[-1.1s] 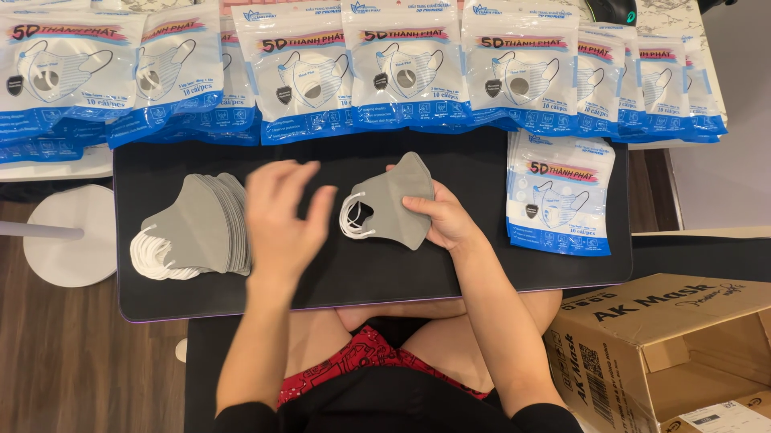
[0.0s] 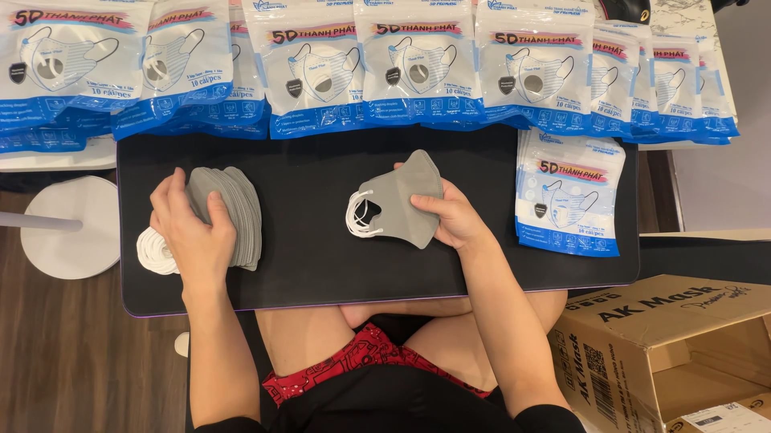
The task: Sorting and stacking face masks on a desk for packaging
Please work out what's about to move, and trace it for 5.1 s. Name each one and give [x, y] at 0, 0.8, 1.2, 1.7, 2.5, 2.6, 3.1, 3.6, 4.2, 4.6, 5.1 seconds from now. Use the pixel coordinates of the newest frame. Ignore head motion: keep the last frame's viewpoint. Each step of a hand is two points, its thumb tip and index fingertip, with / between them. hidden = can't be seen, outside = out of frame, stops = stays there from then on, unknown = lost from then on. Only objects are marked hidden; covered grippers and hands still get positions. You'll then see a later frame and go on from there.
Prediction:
bunch of grey face masks: [399, 201] [400, 202] [399, 201] [417, 204] [415, 201] [415, 202] [411, 205] [394, 210] [391, 210] [391, 207] [405, 201]
grey face mask: [205, 210] [208, 225] [283, 226] [416, 203] hidden hidden hidden hidden hidden hidden hidden
grey face mask: hidden hidden [205, 218] [205, 218] [205, 218] [205, 218] [205, 218] [205, 218] [210, 222] [207, 225] [364, 226]
left hand: [213, 196]/[185, 173] [174, 209]/[174, 206] [251, 200]/[240, 185] [414, 167]/[411, 160] [406, 166]/[407, 163] [405, 166]/[406, 163] [402, 176]/[402, 167] [186, 202]/[178, 183] [209, 204]/[186, 185] [184, 204]/[174, 214] [343, 210]/[342, 193]
right hand: [409, 196]/[400, 173] [413, 199]/[397, 169] [412, 198]/[399, 170] [420, 197]/[408, 179] [409, 195]/[405, 181] [408, 195]/[404, 181] [404, 197]/[401, 186] [403, 206]/[391, 175] [402, 206]/[391, 176] [402, 203]/[391, 176] [402, 200]/[397, 189]

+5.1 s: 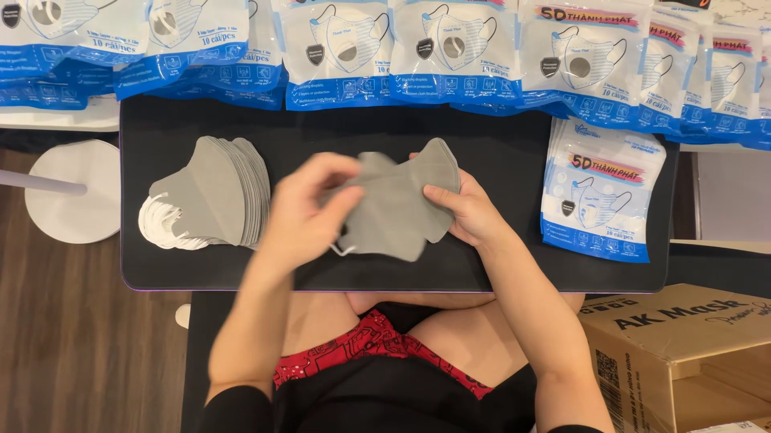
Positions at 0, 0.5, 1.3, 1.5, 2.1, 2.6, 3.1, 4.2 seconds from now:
bunch of grey face masks: [424, 186] [435, 193] [430, 194] [416, 192] [423, 199] [420, 199] stops
grey face mask: [381, 210] [425, 193] hidden hidden hidden hidden hidden hidden
grey face mask: [207, 192] [207, 192] [207, 192] [207, 192] [215, 186] [209, 190] [208, 188] [195, 209]
left hand: [359, 191]/[359, 172] [413, 166]/[417, 153] [414, 172]/[412, 155] [330, 166]/[326, 149] [203, 177]/[204, 153] [201, 180]/[182, 142] [203, 179]/[179, 146] [163, 188]/[157, 186]
right hand: [422, 185]/[417, 172] [438, 178]/[426, 172] [425, 191]/[420, 171] [426, 186]/[424, 166] [436, 198]/[431, 171] [436, 195]/[430, 170] [422, 193]/[416, 167] [426, 191]/[419, 168]

